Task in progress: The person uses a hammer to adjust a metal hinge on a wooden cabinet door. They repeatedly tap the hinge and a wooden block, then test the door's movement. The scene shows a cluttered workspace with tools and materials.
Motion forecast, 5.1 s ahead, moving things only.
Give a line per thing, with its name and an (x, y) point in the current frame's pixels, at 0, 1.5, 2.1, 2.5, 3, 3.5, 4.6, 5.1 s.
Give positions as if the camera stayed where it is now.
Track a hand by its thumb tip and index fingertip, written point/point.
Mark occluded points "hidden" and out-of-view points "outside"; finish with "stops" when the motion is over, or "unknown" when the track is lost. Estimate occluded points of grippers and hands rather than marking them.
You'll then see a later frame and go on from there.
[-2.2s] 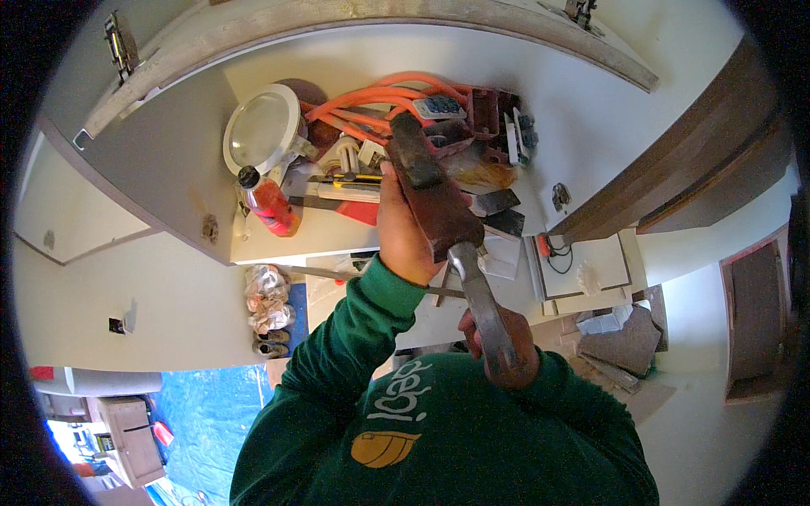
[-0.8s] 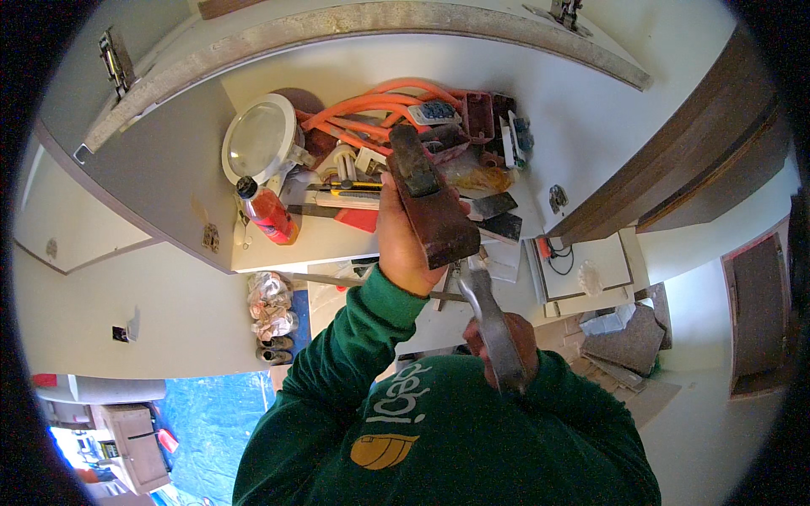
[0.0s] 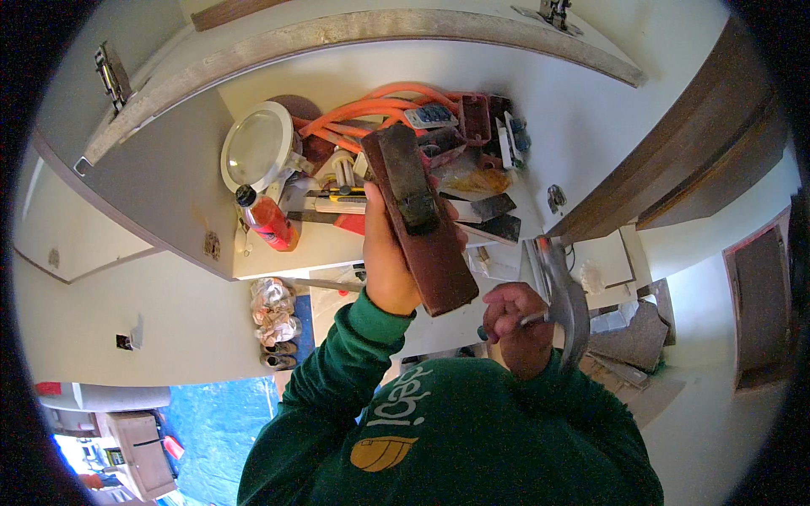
wooden hand plane: (418, 218) (445, 205) (443, 207) (423, 210) (414, 196) (418, 201) stops
claw hammer with teal handle: (547, 314) (535, 274) (533, 269) (511, 254) (483, 321) (479, 309) (476, 304) (518, 373)
left hand: (360, 189)/(430, 181) (400, 225)/(442, 220) (373, 197)/(439, 199) (336, 144)/(406, 127) (374, 154)/(401, 144) (377, 165)/(403, 152) stops
right hand: (498, 313)/(485, 296) (492, 285)/(472, 285) (490, 282)/(472, 288) (494, 273)/(470, 288) (478, 335)/(467, 332) (471, 329)/(466, 314) (467, 325)/(469, 327) (484, 379)/(483, 357)

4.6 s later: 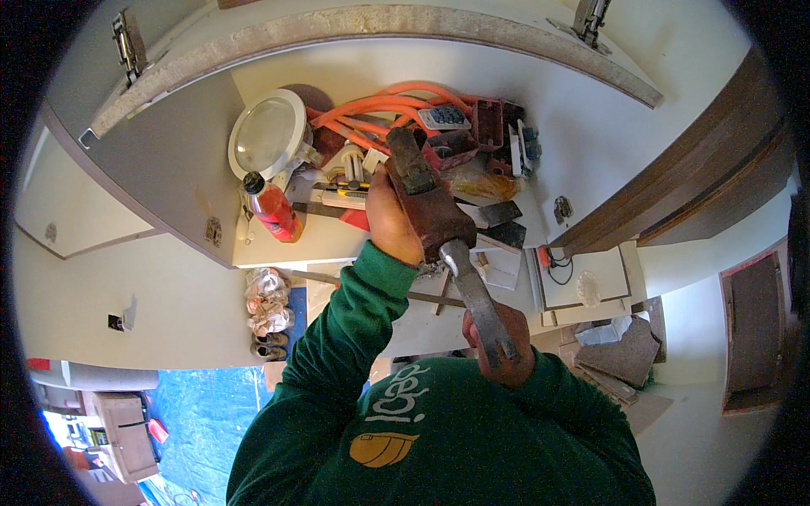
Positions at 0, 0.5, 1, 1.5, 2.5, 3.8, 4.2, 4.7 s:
wooden hand plane: (427, 202) (427, 203) (425, 211) (430, 221) (459, 208) (446, 209) stops
claw hammer with teal handle: (482, 309) (520, 380) (518, 329) (529, 269) (535, 264) (517, 264) (528, 261) (535, 259)
left hand: (386, 164)/(416, 154) (389, 162)/(417, 155) (377, 160)/(415, 154) (344, 166)/(428, 145) (394, 223)/(469, 230) (435, 157)/(422, 147) (436, 172)/(409, 155) (470, 248)/(403, 158)
right hand: (473, 329)/(472, 332) (488, 384)/(486, 362) (482, 345)/(475, 321) (503, 293)/(463, 282) (506, 277)/(480, 275) (530, 246)/(472, 261) (527, 250)/(478, 260) (528, 258)/(484, 264)

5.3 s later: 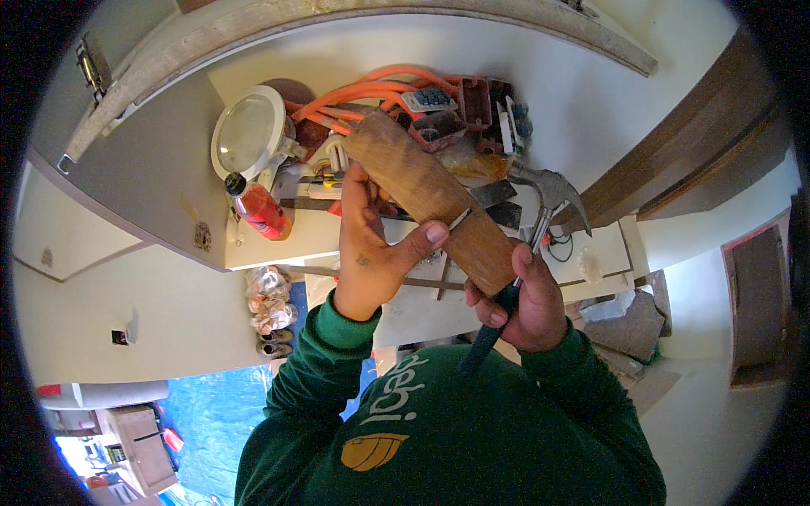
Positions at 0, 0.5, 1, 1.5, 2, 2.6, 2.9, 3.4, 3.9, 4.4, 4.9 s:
wooden hand plane: (434, 202) (436, 203) (411, 233) (410, 263) (409, 262) (414, 272) (415, 272) (414, 265) (426, 223) (447, 218) (462, 223)
claw hammer with teal handle: (534, 245) (535, 252) (509, 289) (499, 243) (482, 247) (486, 142) (476, 146) (542, 208) (512, 250) (550, 243) (565, 238)
left hand: (449, 227)/(388, 152) (385, 189)/(377, 162) (350, 160)/(399, 162) (355, 193)/(413, 190) (354, 191)/(414, 192) (371, 193)/(430, 200) (374, 196)/(431, 203) (355, 198)/(416, 189) (333, 193)/(362, 156) (422, 237)/(432, 175) (439, 246)/(440, 185)
right hand: (526, 245)/(480, 255) (481, 259)/(483, 233) (459, 309)/(479, 261) (504, 253)/(484, 255) (485, 261)/(468, 267) (513, 178)/(502, 153) (508, 172)/(495, 149) (507, 227)/(513, 243) (487, 257)/(474, 262) (518, 253)/(510, 255) (534, 240)/(526, 248)

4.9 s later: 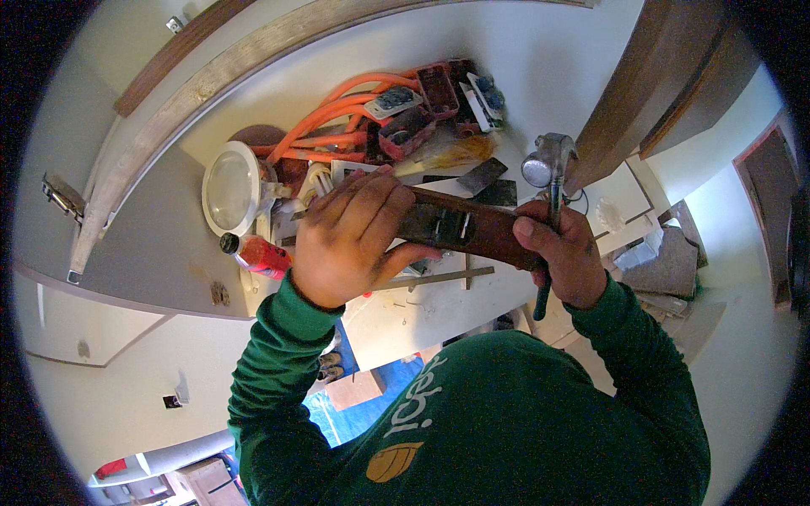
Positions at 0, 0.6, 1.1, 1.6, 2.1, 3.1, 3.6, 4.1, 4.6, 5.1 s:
wooden hand plane: (440, 224) (445, 219) (452, 222) (447, 214) (450, 219) (448, 220) (425, 226) (405, 206) (417, 204) (414, 204)
claw hammer with teal handle: (554, 207) (550, 202) (538, 226) (539, 230) (542, 233) (540, 234) (516, 227) (542, 264) (494, 285) (490, 286)
left hand: (425, 253)/(404, 194) (433, 248)/(413, 193) (429, 236)/(370, 200) (459, 263)/(476, 238) (461, 267)/(474, 233) (444, 265)/(464, 225) (329, 211)/(361, 165) (353, 179)/(380, 166) (359, 176)/(394, 163) (362, 181)/(395, 173)
right hand: (520, 220)/(517, 228) (520, 210)/(518, 225) (509, 241)/(505, 246) (512, 245)/(503, 249) (516, 249)/(505, 251) (517, 249)/(503, 249) (499, 236)/(479, 256) (519, 289)/(510, 283) (488, 309)/(489, 300) (488, 309)/(486, 303)

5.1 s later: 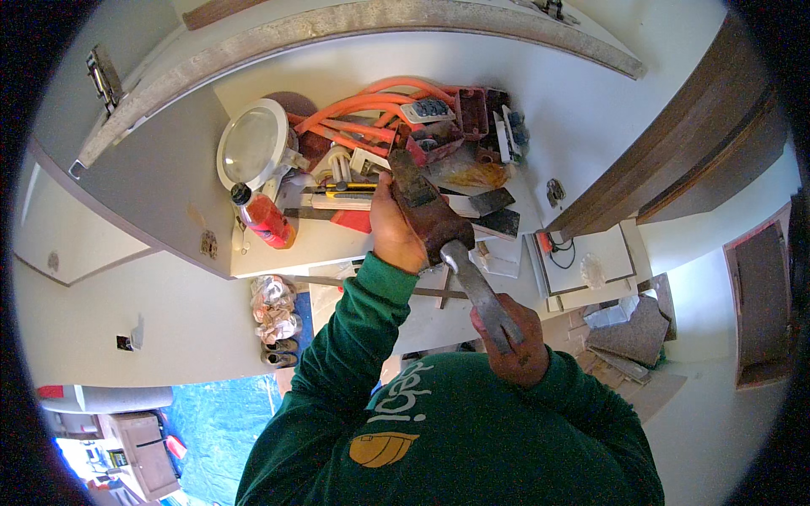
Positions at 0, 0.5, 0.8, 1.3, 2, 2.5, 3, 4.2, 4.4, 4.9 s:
wooden hand plane: (428, 209) (425, 210) (418, 208) (423, 233) (443, 213) (444, 213) (441, 216) (340, 310) (351, 293) (408, 261)
claw hammer with teal handle: (485, 299) (511, 348) (496, 324) (521, 268) (530, 257) (530, 261) (521, 259) (443, 184) stops
left hand: (385, 174)/(419, 175) (380, 171)/(413, 172) (374, 167)/(407, 170) (346, 171)/(409, 165) (378, 219)/(464, 213) (378, 224)/(468, 224) (353, 217)/(427, 200) (346, 315)/(329, 306) (366, 309)/(340, 287) (424, 289)/(402, 231)
right hand: (479, 319)/(477, 313) (485, 349)/(480, 334) (472, 332)/(483, 321) (503, 277)/(487, 281) (511, 274)/(496, 264) (510, 279)/(493, 273) (508, 275)/(486, 270) (460, 190)/(463, 187) (460, 188)/(464, 186) (466, 185)/(465, 171)

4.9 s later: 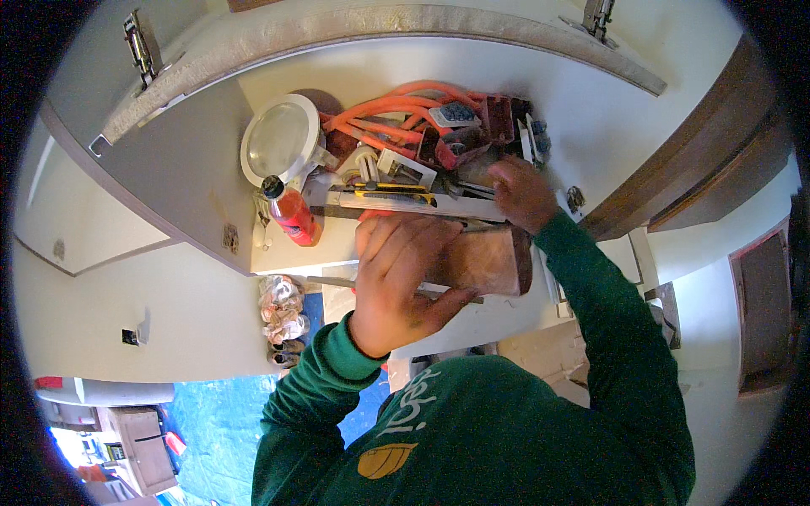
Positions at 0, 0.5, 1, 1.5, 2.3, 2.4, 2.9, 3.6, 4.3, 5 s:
wooden hand plane: (456, 258) (651, 225) (711, 238) (718, 236) (709, 246) (714, 244) (712, 154) (721, 158) (718, 154) (693, 183)
claw hammer with teal handle: (476, 190) (520, 195) stops
left hand: (467, 286)/(454, 229) (654, 258)/(641, 198) (693, 278)/(712, 220) (716, 271)/(722, 223) (711, 168)/(697, 168) (725, 134)/(706, 128) (712, 78)/(716, 60) (712, 95)/(716, 76) (725, 110)/(725, 86) (731, 126)/(726, 101)
right hand: (494, 190)/(493, 176) (620, 279)/(591, 230) (719, 275)/(684, 237) (725, 265)/(681, 236) (722, 283)/(688, 242) (721, 279)/(694, 239) (700, 175)/(708, 167) (720, 144)/(736, 141) (707, 138)/(718, 146) (666, 169)/(687, 165)

